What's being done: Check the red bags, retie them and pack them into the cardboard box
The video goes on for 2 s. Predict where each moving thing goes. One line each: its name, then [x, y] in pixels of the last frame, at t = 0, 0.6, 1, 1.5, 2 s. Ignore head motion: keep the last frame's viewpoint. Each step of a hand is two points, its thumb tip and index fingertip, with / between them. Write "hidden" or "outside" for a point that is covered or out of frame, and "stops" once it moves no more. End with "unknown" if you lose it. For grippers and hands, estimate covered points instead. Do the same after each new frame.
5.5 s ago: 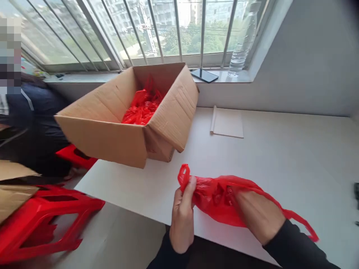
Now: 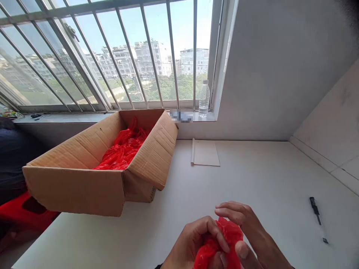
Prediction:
red plastic bag: [220, 243] [218, 252] [213, 242] [210, 240] [209, 239]
left hand: [229, 257]/[224, 252] [204, 228]/[213, 207] [184, 242]/[191, 216] [207, 248]/[211, 222] [207, 248]/[211, 222]

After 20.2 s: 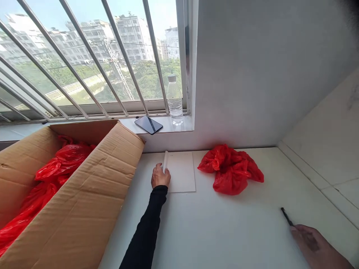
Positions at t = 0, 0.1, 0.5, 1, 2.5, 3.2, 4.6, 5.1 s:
red plastic bag: [213, 160] [213, 160] [213, 160] [209, 171] [169, 267] outside outside outside
black pen: hidden [291, 221] [299, 248] stops
left hand: [168, 166]/[163, 164] [168, 169]/[163, 164] [173, 231]/[168, 210] [153, 253]/[157, 228] outside outside outside outside

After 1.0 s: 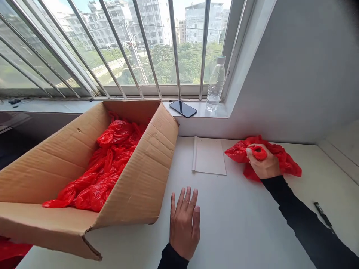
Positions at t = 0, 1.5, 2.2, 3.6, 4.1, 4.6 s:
red plastic bag: [243, 152] [215, 218] [215, 220] [219, 231] [219, 231] [208, 230]
left hand: [195, 209]/[199, 191] [204, 227]/[209, 220] [199, 226]/[204, 220] [206, 241]/[206, 230] [202, 246]/[202, 227] [194, 240]/[197, 228]
right hand: [247, 149]/[249, 149] [230, 232]/[221, 214] [240, 211]/[239, 210] [239, 230]/[235, 219] [244, 221]/[240, 214] [233, 248]/[222, 241]

